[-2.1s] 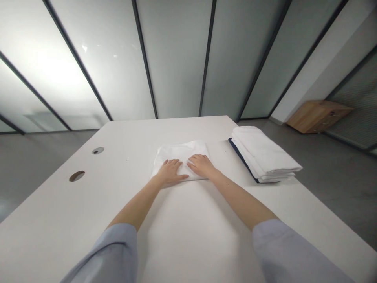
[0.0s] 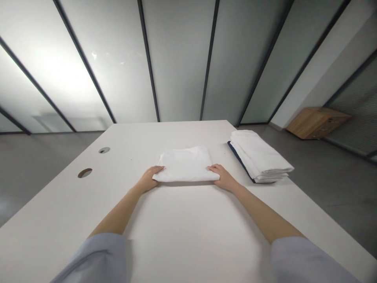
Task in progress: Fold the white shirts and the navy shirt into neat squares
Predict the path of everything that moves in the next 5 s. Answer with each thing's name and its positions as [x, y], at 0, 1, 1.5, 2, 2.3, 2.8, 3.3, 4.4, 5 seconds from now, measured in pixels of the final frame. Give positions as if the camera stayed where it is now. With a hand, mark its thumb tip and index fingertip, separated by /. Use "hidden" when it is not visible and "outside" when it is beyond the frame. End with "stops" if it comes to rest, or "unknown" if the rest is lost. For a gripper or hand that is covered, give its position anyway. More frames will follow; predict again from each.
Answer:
left hand: [159, 179]/[165, 169] [163, 164]/[163, 166] [159, 159]/[159, 165] [160, 161]/[154, 159] [175, 157]/[175, 149] [182, 161]/[179, 154] [167, 161]/[164, 154] [164, 160]/[161, 155] [164, 159]/[160, 154]
right hand: [213, 178]/[206, 169] [209, 164]/[207, 165] [205, 158]/[206, 163] [206, 158]/[208, 156] [191, 157]/[190, 150] [186, 161]/[188, 154] [203, 158]/[204, 152] [201, 157]/[204, 156] [200, 163]/[198, 162]

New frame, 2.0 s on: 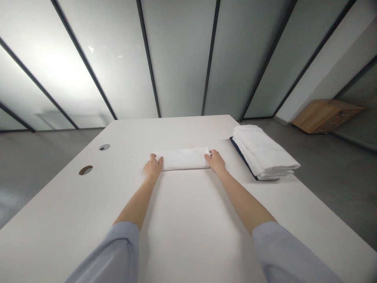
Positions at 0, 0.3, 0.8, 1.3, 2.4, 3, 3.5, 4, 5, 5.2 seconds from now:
white shirt: [184, 159] [184, 159] [183, 158] [185, 159] [185, 159] [185, 161] [214, 152] [293, 102] [284, 125] [282, 129]
left hand: [160, 158]/[155, 156] [175, 153]/[175, 145] [183, 158]/[179, 151] [168, 158]/[164, 151] [164, 156]/[161, 151] stops
right hand: [207, 154]/[209, 152] [192, 153]/[191, 146] [187, 158]/[189, 150] [204, 154]/[205, 148] [202, 154]/[205, 152] [200, 160]/[199, 158] [237, 152]/[234, 144] [343, 90]/[347, 80] [295, 135]/[298, 123] [296, 140]/[299, 129]

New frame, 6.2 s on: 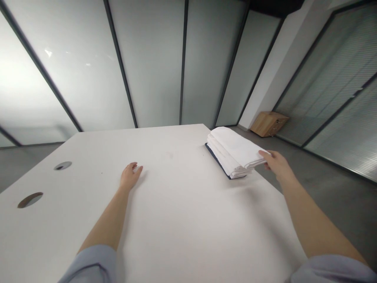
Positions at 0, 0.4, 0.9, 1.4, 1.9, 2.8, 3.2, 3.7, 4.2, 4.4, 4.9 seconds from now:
left hand: [141, 168]/[138, 164] [141, 167]/[138, 164] [141, 168]/[139, 165] [141, 168]/[139, 166] [141, 168]/[140, 166] [149, 172]/[147, 164] [156, 175]/[150, 166] [159, 177]/[151, 167] [160, 178]/[151, 167] unknown
right hand: [260, 153]/[264, 153] [224, 142]/[229, 138] [226, 136]/[229, 137] [215, 147]/[220, 139] [221, 146]/[226, 142] [181, 167]/[182, 158] [178, 172]/[182, 162] unknown

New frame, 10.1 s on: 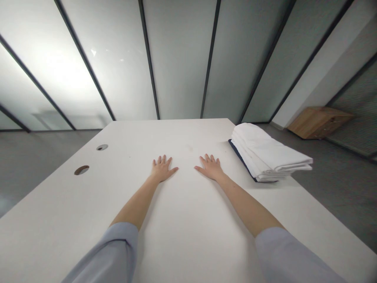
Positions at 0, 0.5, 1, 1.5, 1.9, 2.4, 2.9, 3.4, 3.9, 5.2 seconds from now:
white shirt: [270, 147] [270, 147] [270, 147] [270, 147] [270, 147] [270, 147] [270, 147] [262, 140] [181, 160] [182, 162]
left hand: [177, 168]/[171, 158] [176, 168]/[170, 159] [175, 168]/[170, 159] [175, 168]/[169, 159] [173, 167]/[170, 162] [169, 166]/[168, 168] [170, 165]/[168, 167] [170, 165]/[168, 167] [167, 159]/[167, 158] [164, 156]/[167, 155]
right hand: [194, 167]/[200, 158] [195, 167]/[200, 158] [197, 166]/[201, 159] [197, 166]/[200, 159] [197, 166]/[201, 159] [204, 162]/[204, 160] [273, 166]/[281, 153] [273, 140]/[274, 139] [180, 188]/[178, 178] [189, 171]/[188, 167]

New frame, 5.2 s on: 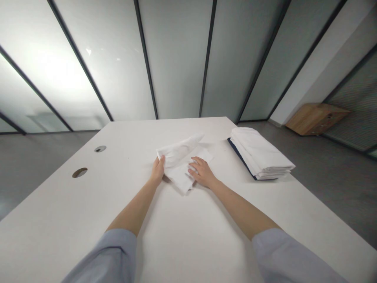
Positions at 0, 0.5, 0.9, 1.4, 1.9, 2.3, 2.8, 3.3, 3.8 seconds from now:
white shirt: [181, 162] [180, 162] [179, 161] [175, 157] [179, 158] [167, 157] [169, 157] [174, 160] [173, 155]
left hand: [163, 156]/[166, 155] [181, 175]/[179, 170] [185, 186]/[181, 169] [173, 171]/[174, 162] unknown
right hand: [189, 171]/[188, 167] [192, 168]/[192, 166] [198, 166]/[201, 159] [193, 166]/[194, 165] [205, 157]/[202, 159] [195, 167]/[194, 158] [197, 166]/[193, 163] [202, 158]/[200, 156] [202, 155]/[200, 155]

